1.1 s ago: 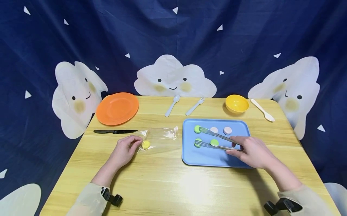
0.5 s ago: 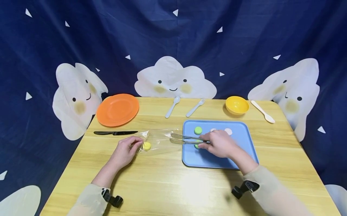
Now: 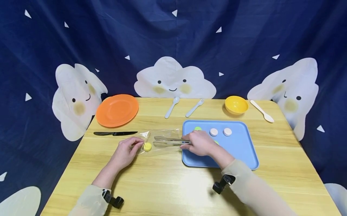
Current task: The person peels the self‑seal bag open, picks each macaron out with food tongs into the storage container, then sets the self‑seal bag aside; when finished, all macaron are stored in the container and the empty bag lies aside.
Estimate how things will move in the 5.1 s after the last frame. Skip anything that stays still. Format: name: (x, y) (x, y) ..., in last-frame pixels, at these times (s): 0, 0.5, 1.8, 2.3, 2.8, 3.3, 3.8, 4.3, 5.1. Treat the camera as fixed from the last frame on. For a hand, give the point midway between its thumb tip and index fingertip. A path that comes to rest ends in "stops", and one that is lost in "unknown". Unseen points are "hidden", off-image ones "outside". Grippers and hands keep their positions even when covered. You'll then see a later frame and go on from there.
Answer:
metal food tongs: (173, 142) (163, 145) (189, 143) (215, 140) (238, 145) (250, 149) (250, 149) (274, 138) (272, 143)
yellow macaron: (147, 146) (147, 146) (170, 142) (194, 136) (217, 138) (229, 142) stops
right hand: (180, 145) (170, 147) (198, 148) (223, 147) (250, 155) (261, 160) (261, 159) (280, 150) (278, 155)

